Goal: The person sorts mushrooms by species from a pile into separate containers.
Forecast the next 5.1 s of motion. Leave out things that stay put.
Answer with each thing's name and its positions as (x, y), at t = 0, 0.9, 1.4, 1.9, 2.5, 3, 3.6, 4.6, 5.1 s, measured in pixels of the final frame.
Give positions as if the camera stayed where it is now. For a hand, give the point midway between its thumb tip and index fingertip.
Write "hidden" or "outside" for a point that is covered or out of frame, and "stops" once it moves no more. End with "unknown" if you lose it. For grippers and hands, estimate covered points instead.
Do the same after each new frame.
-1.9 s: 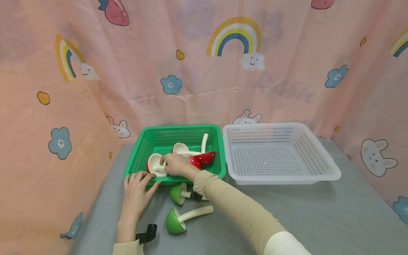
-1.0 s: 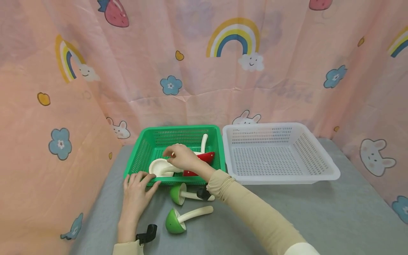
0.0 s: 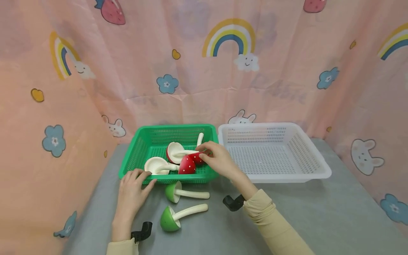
green-capped toy mushroom with white stem: (180, 215) (180, 215) (180, 215) (180, 215) (181, 213) (181, 212) (194, 209) (239, 181) (254, 168)
left hand: (161, 177) (187, 192) (201, 205) (205, 210) (202, 209) (201, 210) (212, 207) (256, 181) (267, 168)
right hand: (204, 153) (250, 166) (272, 169) (293, 172) (300, 174) stops

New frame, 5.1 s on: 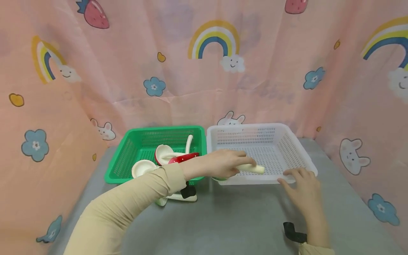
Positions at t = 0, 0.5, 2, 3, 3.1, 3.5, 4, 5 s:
green-capped toy mushroom with white stem: (235, 169) (242, 162) (234, 171) (234, 167) stops
left hand: (251, 169) (259, 163) (250, 166) (235, 170) (233, 172) (219, 187) (202, 198) (195, 198)

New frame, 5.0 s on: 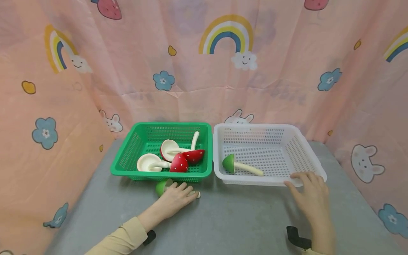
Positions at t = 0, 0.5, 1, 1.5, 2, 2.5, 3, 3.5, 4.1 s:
green-capped toy mushroom with white stem: (174, 191) (184, 192) (197, 195) (214, 193) (233, 186) (247, 174) (250, 159) (251, 156) (248, 156)
left hand: (198, 196) (206, 198) (218, 199) (234, 197) (252, 189) (265, 178) (266, 162) (263, 162) (261, 160)

